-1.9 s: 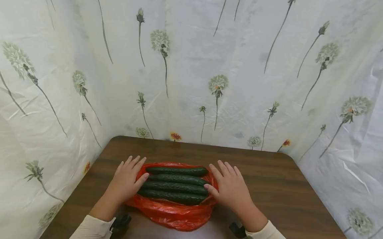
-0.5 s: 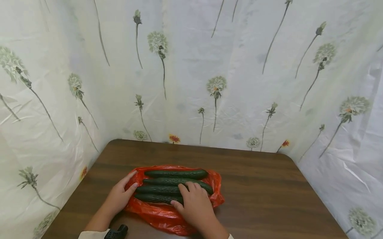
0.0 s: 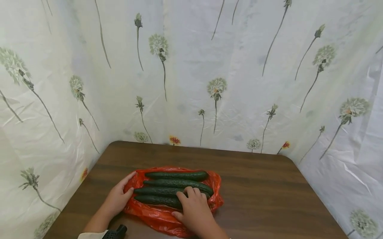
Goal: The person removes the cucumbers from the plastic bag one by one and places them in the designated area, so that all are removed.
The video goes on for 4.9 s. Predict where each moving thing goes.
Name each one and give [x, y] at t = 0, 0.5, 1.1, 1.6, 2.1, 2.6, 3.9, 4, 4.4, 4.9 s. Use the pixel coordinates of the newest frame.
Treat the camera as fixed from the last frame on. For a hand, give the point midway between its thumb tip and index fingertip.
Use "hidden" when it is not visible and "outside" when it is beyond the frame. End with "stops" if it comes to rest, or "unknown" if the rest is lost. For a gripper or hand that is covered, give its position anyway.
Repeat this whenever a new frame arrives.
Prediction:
long green cucumber: [168, 201] [167, 201] [168, 205] [168, 208] [168, 208] [168, 205] [166, 194] [165, 192] [165, 188] [171, 185]
right hand: [182, 201] [182, 204] [179, 209] [179, 209] [180, 209] [182, 207] [178, 195] [177, 194] [176, 190] [183, 188]

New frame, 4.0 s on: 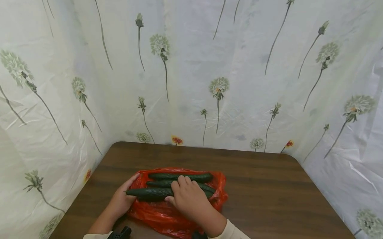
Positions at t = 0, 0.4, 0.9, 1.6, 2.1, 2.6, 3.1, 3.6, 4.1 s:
long green cucumber: [169, 193] [168, 189] [175, 185] [191, 182] [201, 180] [212, 180] [222, 182] [235, 181] [249, 187]
right hand: [181, 195] [180, 191] [186, 188] [200, 184] [209, 182] [218, 181] [228, 182] [240, 182] [251, 186]

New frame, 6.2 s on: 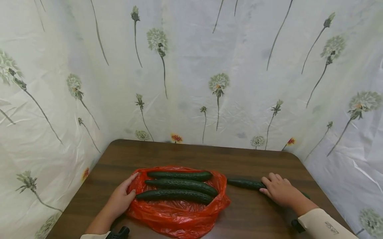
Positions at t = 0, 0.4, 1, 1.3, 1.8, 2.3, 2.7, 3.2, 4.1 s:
right hand: [267, 186] [267, 185] [265, 185] [265, 186] [265, 186] [262, 184] [255, 181] [240, 173] [213, 170]

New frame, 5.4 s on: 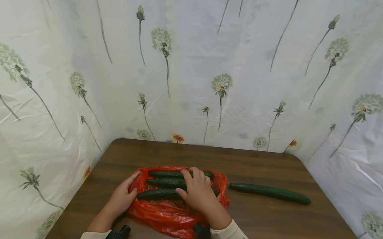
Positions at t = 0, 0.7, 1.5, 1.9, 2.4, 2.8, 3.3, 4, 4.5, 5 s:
right hand: [186, 178] [185, 184] [183, 194] [182, 196] [181, 199] [182, 198] [184, 197] [186, 191] [184, 189] [183, 187]

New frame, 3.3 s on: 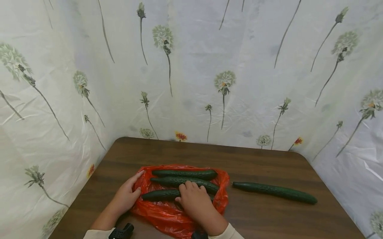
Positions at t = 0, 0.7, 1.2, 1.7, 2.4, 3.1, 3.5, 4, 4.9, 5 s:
curved green cucumber: [178, 195] [180, 188] [179, 188] [178, 185] [176, 180] [183, 164] [194, 167] [211, 172] [238, 182] [241, 184]
right hand: [187, 196] [189, 189] [187, 188] [185, 186] [186, 178] [194, 163] [204, 167] [220, 171] [241, 182] [243, 184]

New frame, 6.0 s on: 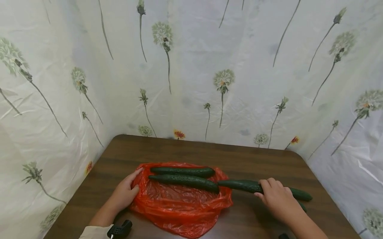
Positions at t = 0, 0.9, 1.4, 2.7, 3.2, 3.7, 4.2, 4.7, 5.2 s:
curved green cucumber: [263, 188] [273, 193] stops
right hand: [261, 188] [272, 192] [274, 192] [275, 195] [274, 194] [270, 192] [264, 186] [249, 179] [235, 171]

